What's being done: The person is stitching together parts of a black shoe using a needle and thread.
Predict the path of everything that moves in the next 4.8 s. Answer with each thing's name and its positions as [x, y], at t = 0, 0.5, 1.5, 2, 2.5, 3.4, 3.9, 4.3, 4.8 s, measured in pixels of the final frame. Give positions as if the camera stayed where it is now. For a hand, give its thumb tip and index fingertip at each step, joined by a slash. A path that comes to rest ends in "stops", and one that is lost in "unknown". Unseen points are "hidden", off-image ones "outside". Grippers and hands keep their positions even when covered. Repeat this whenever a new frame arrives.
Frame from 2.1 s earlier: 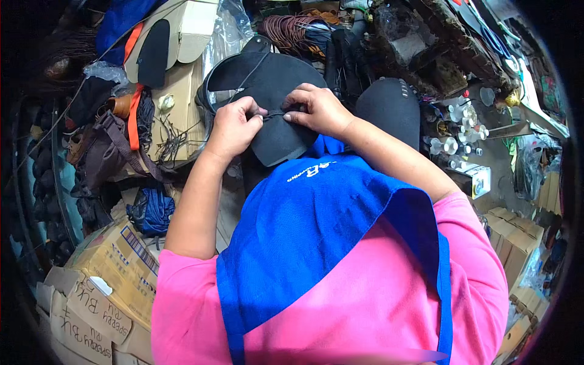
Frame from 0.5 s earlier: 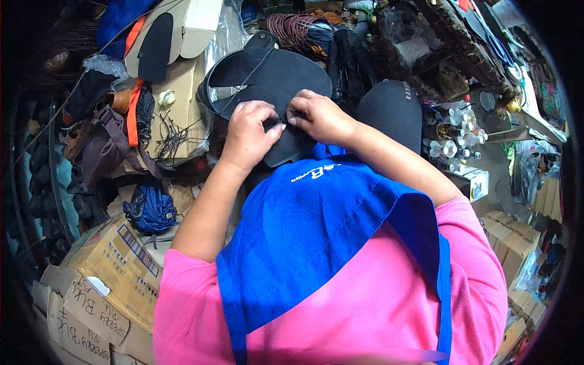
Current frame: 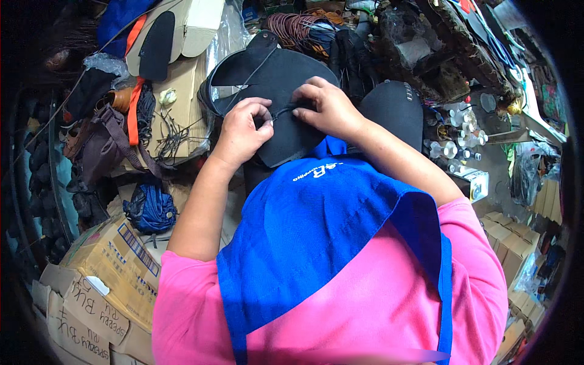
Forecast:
black leather shoe upper: [276, 93] [274, 87] [292, 89] [290, 91] stops
black thread with needle: [283, 111] [277, 117] [300, 124] [313, 115] [295, 116] [289, 113] [310, 113] [351, 83] [289, 116]
left hand: [269, 124]/[266, 119] [274, 136]/[274, 109] [293, 130]/[294, 106] [288, 126]/[290, 111] [275, 117]/[280, 111] [274, 123]/[274, 118] stops
right hand: [298, 114]/[296, 101] [284, 122]/[284, 112] [309, 136]/[315, 123] [336, 118]/[331, 111] [312, 119]/[315, 113] [302, 113]/[300, 103] [344, 112]/[343, 104] [428, 53]/[424, 49] [305, 120]/[302, 105]

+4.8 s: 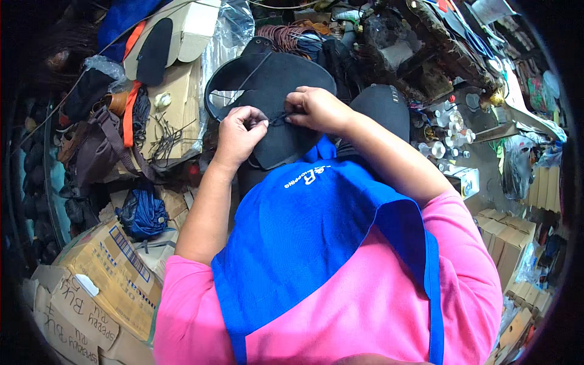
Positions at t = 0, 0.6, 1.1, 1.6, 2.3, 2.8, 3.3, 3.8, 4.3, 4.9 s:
black thread with needle: [278, 119] [328, 111] [284, 132] [282, 135] [282, 142] [283, 142] [271, 125] [273, 126] [278, 125] [280, 128]
left hand: [264, 124]/[262, 121] [268, 141]/[269, 135] [272, 143]/[273, 137] [264, 141]/[264, 138] [265, 143]/[264, 138] [266, 148]/[266, 144] [263, 130]/[261, 126] [258, 126]/[261, 121] [272, 130]/[268, 126] [271, 135]/[268, 131]
right hand: [294, 122]/[291, 108] [392, 73]/[383, 69] [292, 136]/[291, 124] [295, 141]/[298, 135] [295, 155]/[296, 148] [297, 150]/[301, 143] [284, 128]/[277, 120] [285, 126]/[285, 121] [283, 128]/[282, 127] [287, 123]/[289, 118]

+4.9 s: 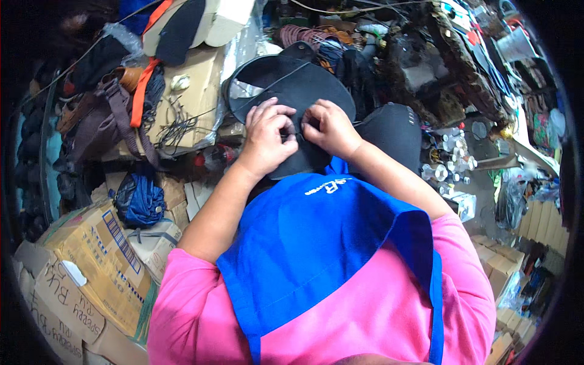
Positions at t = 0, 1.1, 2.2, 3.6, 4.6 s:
black thread with needle: [299, 131] [297, 126] [296, 126] [290, 115] [290, 125]
left hand: [289, 137]/[286, 132] [286, 135]/[285, 131] [281, 123]/[285, 118] [282, 123]/[281, 121] [288, 134]/[284, 122]
right hand: [306, 127]/[309, 123] [308, 123]/[309, 119] [305, 128]/[307, 123] [292, 110]/[291, 116] [289, 121]/[291, 122]

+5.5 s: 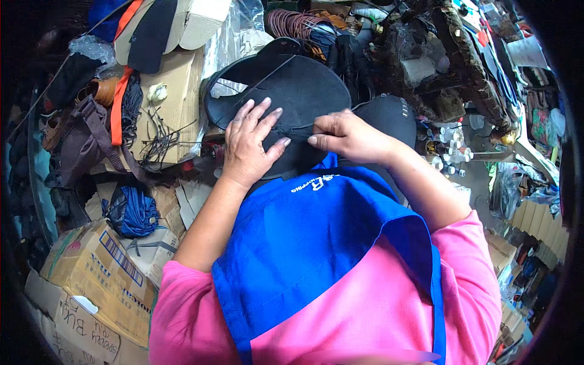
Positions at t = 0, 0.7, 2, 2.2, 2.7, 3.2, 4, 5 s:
black leather shoe upper: [283, 102] [287, 103] [294, 94] [297, 91] [289, 90] [284, 93] [287, 89] [283, 92]
black thread with needle: [299, 130] [308, 132] [340, 117] [363, 126] [311, 106] [328, 102] [313, 104] [317, 110]
left hand: [283, 143]/[279, 111] [288, 144]/[284, 114] [293, 125]/[277, 92] [292, 122]/[274, 88] [304, 125]/[281, 85] [298, 115]/[292, 79] [299, 118]/[285, 73] [297, 119]/[284, 74]
right hand: [311, 139]/[322, 138] [327, 157]/[331, 146] [390, 123]/[398, 132] [408, 124]/[418, 130] [338, 96]/[325, 82] [367, 102]/[383, 101] [341, 101]/[341, 93] [338, 115]/[342, 110]

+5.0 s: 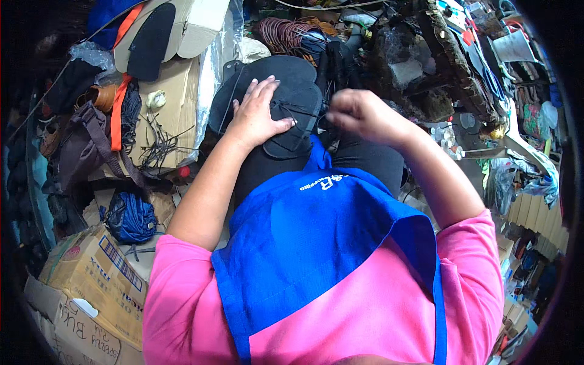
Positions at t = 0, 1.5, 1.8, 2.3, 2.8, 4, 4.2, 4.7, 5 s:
black thread with needle: [308, 114] [357, 140] [306, 110] [295, 106] [312, 111] [261, 127] [275, 122] [278, 121] [274, 128]
left hand: [290, 124]/[276, 81] [287, 125]/[279, 88] [289, 124]/[285, 112] [292, 129]/[287, 112] [278, 137]/[278, 125] [238, 131]/[236, 134] [256, 129]/[255, 117] stops
right hand: [329, 119]/[332, 113] [436, 155]/[439, 156] [343, 102]/[337, 91] [297, 102]/[298, 96] [334, 96]/[334, 91] [288, 90]/[284, 90] [286, 90]/[283, 90] [312, 80]/[298, 107] [281, 106]/[274, 96]

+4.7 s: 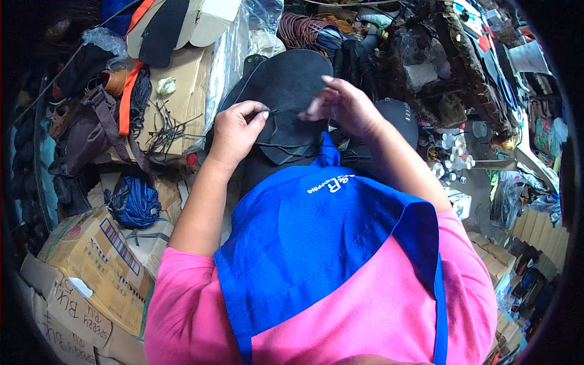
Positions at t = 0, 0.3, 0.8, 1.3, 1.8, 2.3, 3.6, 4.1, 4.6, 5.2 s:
black thread with needle: [287, 114] [284, 121] [283, 119] [280, 114] [283, 123] [288, 110] [289, 112] [302, 103] [304, 104] [301, 120]
left hand: [264, 116]/[265, 111] [265, 116]/[265, 111] [266, 109]/[266, 106] [261, 110]/[263, 111] [269, 113]/[270, 101] [272, 111]/[270, 106] [275, 118]/[273, 111] [277, 109]/[278, 102] [291, 106]/[291, 100] [287, 107]/[287, 104]
right hand: [324, 75]/[309, 101] [292, 99]/[285, 89] [284, 110]/[280, 104] [286, 101]/[284, 99] [299, 132]/[306, 120] [308, 109]/[311, 106] [307, 96]/[301, 102] [340, 75]/[330, 83] [345, 70]/[335, 76] [369, 79]/[358, 76]

